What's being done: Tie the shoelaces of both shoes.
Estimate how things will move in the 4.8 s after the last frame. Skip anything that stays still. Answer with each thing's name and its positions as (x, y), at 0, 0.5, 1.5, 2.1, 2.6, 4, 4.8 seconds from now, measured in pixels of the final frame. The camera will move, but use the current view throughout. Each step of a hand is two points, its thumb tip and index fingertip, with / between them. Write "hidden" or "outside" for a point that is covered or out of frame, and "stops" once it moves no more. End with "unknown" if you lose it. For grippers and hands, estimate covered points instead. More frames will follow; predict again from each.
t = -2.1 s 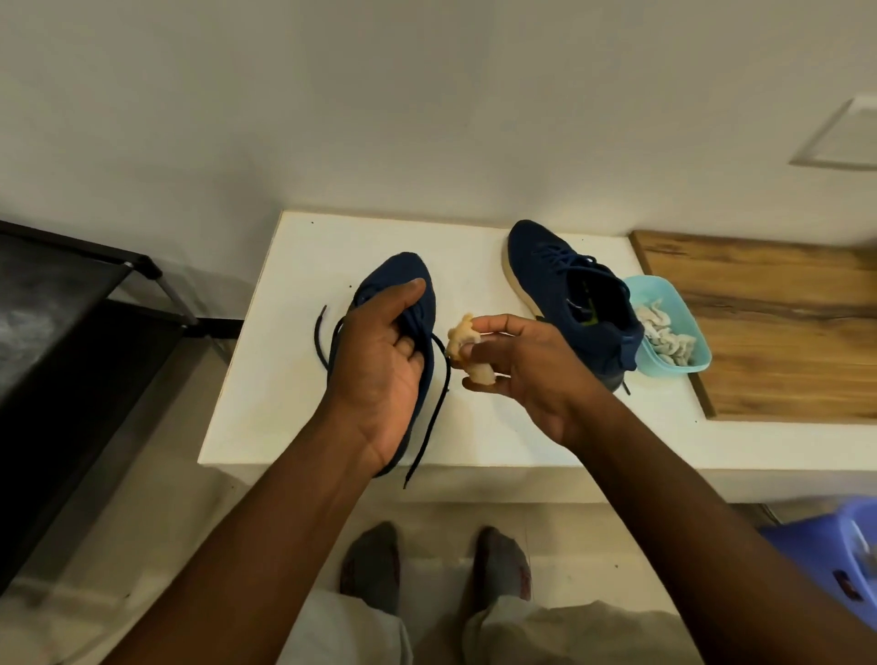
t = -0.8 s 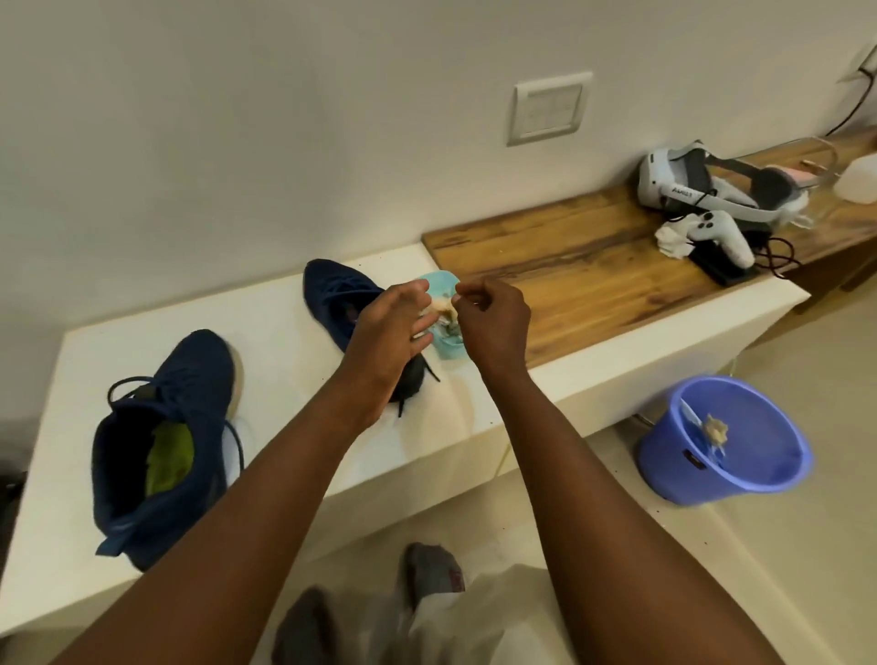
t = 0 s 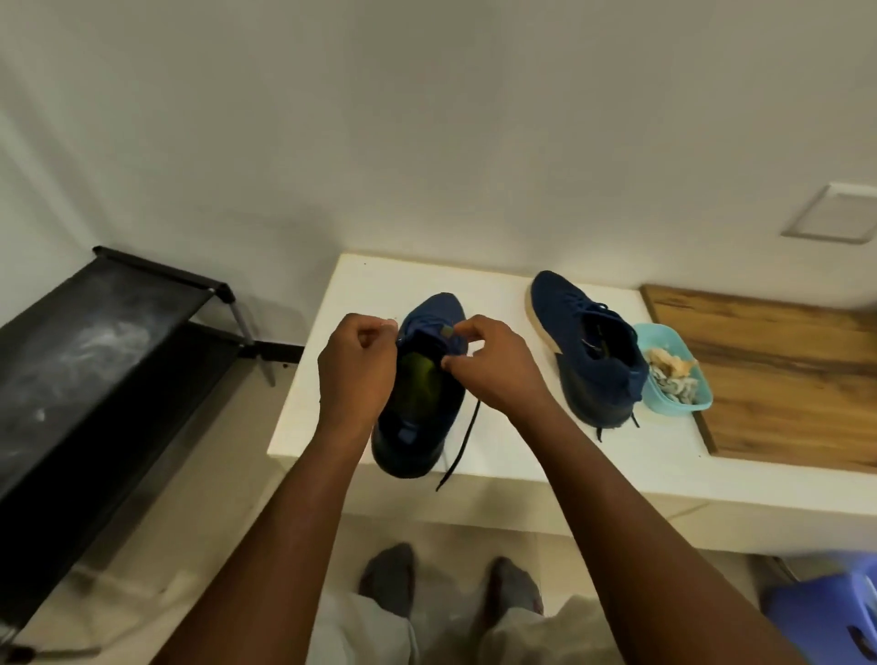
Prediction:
left hand: (389, 317)/(392, 325) (388, 345)/(383, 354) (406, 330)/(405, 342) (412, 319)/(415, 314) (451, 297)/(465, 293) (471, 212)/(475, 199) (466, 131)/(471, 123)
right hand: (449, 359)/(453, 336) (440, 354)/(447, 328) (471, 363)/(466, 380) (453, 349)/(472, 335) (478, 275)/(470, 268) (486, 227)/(499, 181) (529, 156)/(518, 159)

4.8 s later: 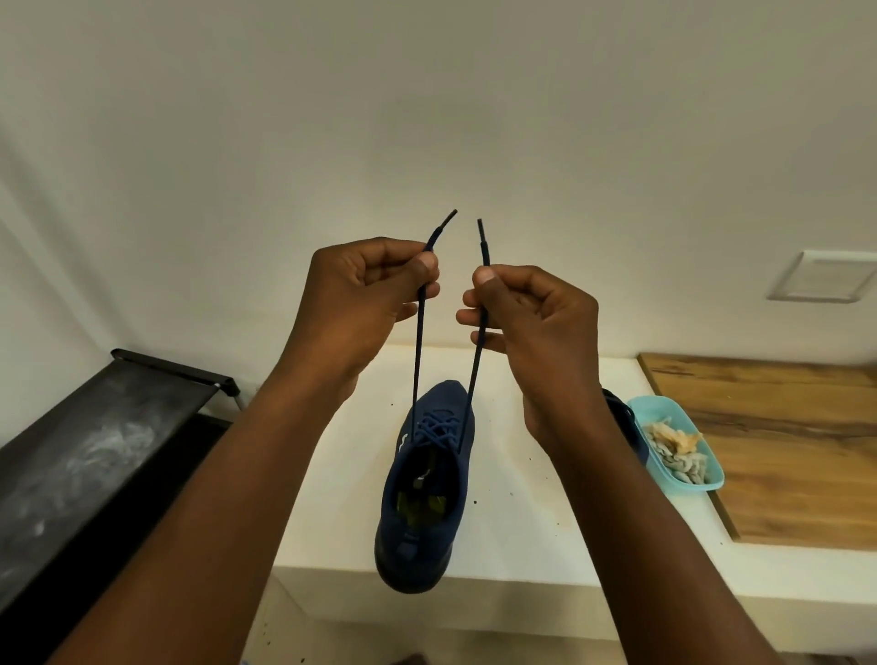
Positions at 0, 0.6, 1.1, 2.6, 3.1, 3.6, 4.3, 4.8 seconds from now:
left hand: (429, 257)/(433, 250) (452, 268)/(469, 269) (428, 285)/(446, 297) (437, 297)/(428, 279) (417, 274)/(409, 264) (338, 310)/(339, 306) (348, 396)/(351, 385) (418, 426)/(426, 420)
right hand: (487, 274)/(480, 275) (466, 281)/(476, 266) (450, 302)/(450, 283) (469, 300)/(465, 279) (496, 283)/(484, 282) (561, 341)/(555, 335) (552, 425)/(547, 403) (461, 434)/(448, 428)

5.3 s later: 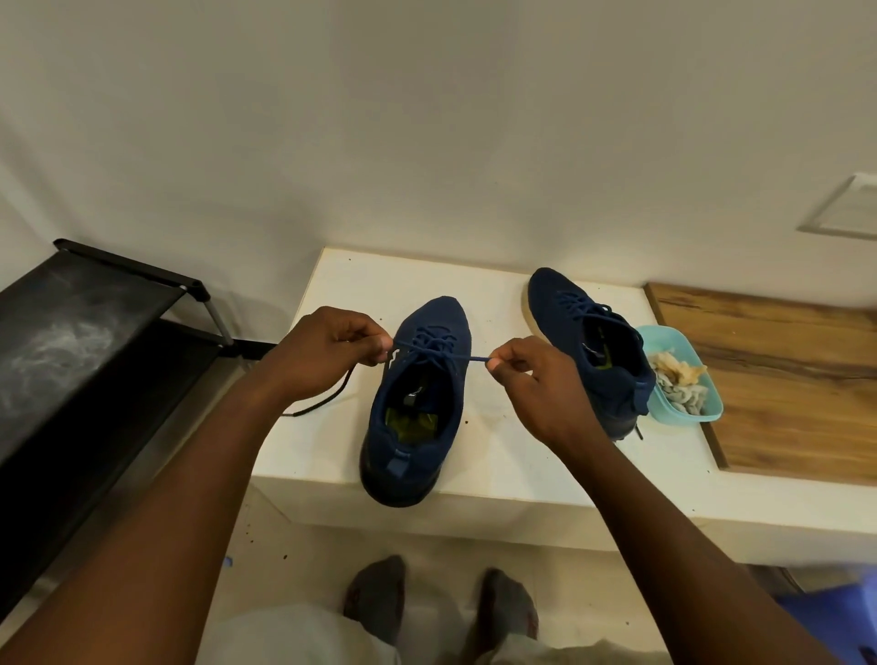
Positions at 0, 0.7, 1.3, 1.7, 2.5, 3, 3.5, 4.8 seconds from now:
left hand: (387, 339)/(392, 351) (412, 298)/(428, 294) (433, 299)/(438, 305) (435, 318)/(453, 313) (442, 326)/(439, 314) (435, 320)/(441, 310) (417, 329)/(408, 328) (419, 334)/(407, 330)
right hand: (495, 355)/(491, 363) (468, 302)/(450, 306) (459, 318)/(462, 299) (460, 317)/(453, 305) (462, 339)/(460, 317) (464, 322)/(449, 328) (499, 314)/(478, 326) (491, 317)/(476, 324)

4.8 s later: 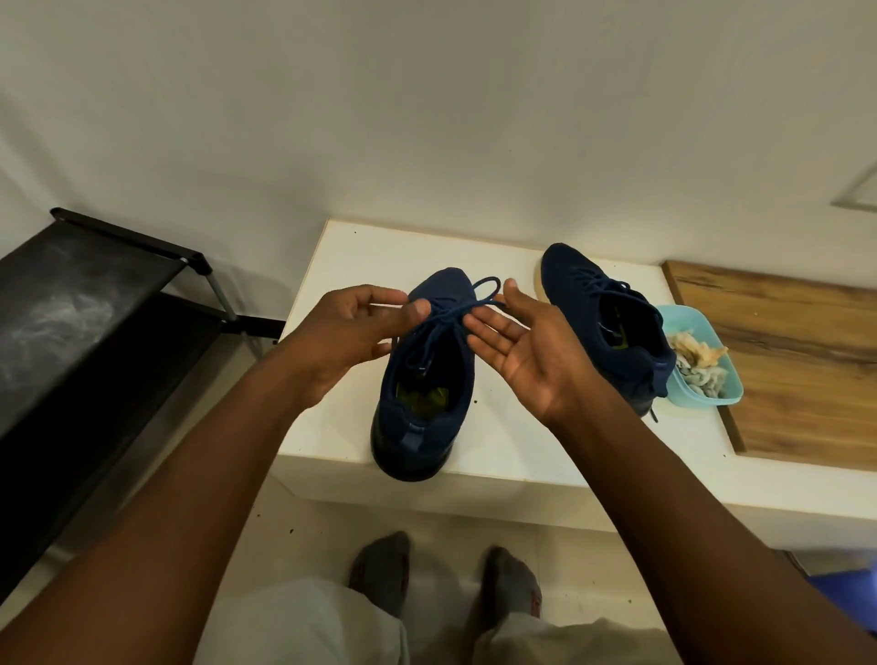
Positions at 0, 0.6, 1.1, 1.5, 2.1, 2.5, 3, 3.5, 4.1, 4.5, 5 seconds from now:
navy blue sneaker: (425, 374) (428, 378) (423, 377) (424, 376) (421, 376) (424, 375) (422, 374) (426, 366) (400, 323) (449, 311) (449, 311)
left hand: (427, 307)/(414, 303) (446, 336)/(432, 346) (439, 339)/(425, 361) (432, 346)/(408, 363) (431, 364)/(399, 381) (424, 320)/(416, 337) (409, 330)/(405, 314) (394, 370)/(405, 349) (371, 313)/(377, 312) (443, 289)/(449, 242) (623, 374)/(605, 335)
right hand: (503, 291)/(486, 298) (459, 309)/(462, 303) (464, 307)/(466, 305) (465, 306)/(464, 304) (467, 317)/(458, 305) (476, 311)/(469, 302) (487, 319)/(489, 310) (444, 389)/(459, 336) (424, 312)/(421, 297) (551, 294)/(530, 275) (619, 330)/(625, 312)

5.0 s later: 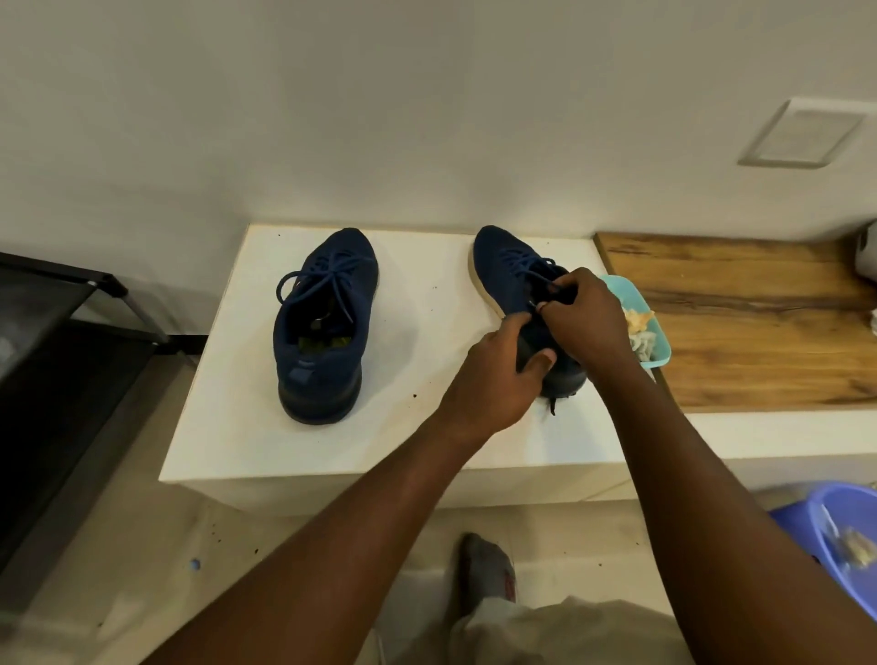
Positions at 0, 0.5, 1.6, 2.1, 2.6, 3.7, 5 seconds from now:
navy blue sneaker: (528, 304) (472, 312) (444, 337) (433, 327) (412, 289) (417, 151) (422, 281)
left hand: (549, 350)/(531, 313) (498, 352)/(474, 315) (422, 287)/(427, 287) (408, 269)/(408, 248) (417, 162)/(411, 130) (469, 114)/(481, 79) (433, 141)/(447, 131)
right hand: (547, 306)/(552, 287) (508, 306)/(495, 296) (462, 282)/(489, 342) (489, 254)/(500, 232) (513, 129)/(521, 104) (492, 43)/(496, 14) (478, 155)/(454, 165)

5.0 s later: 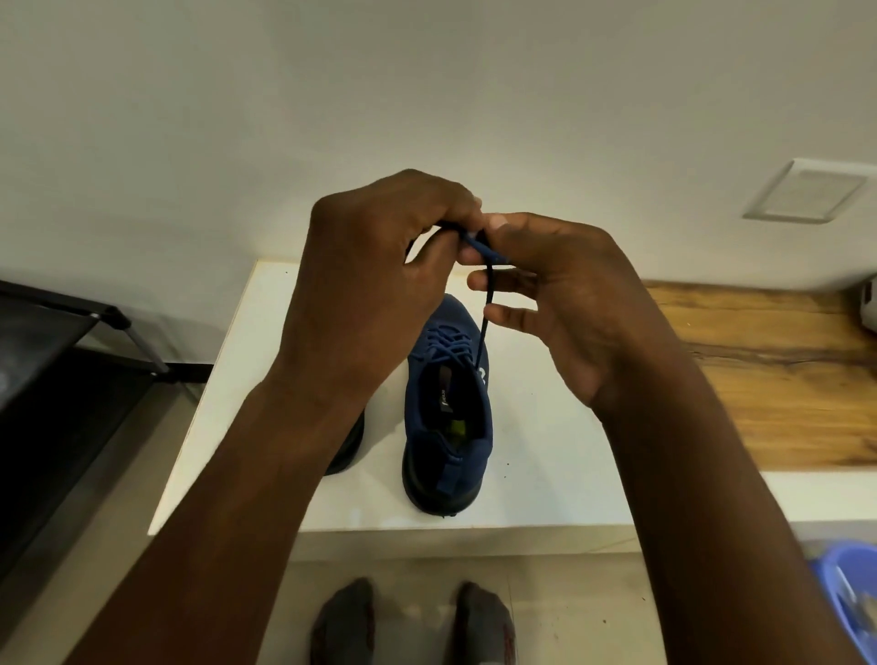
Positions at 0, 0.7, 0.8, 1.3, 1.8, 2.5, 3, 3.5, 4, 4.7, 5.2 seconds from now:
left hand: (451, 215)/(465, 205) (405, 209)/(399, 217) (380, 217)/(375, 224) (275, 290)/(269, 296) (444, 346)/(458, 335) (424, 342)/(410, 360) (446, 312)/(457, 321) (449, 328)/(459, 318) (446, 320)/(468, 326) (453, 339)/(464, 325) (450, 325)/(454, 330)
right hand: (495, 226)/(470, 234) (615, 225)/(633, 214) (628, 258)/(642, 249) (671, 340)/(685, 336) (480, 365)/(453, 351) (500, 362)/(490, 369) (486, 323)/(465, 330) (482, 325)/(465, 315) (479, 332)/(481, 304) (473, 332)/(458, 321) (466, 348)/(470, 330)

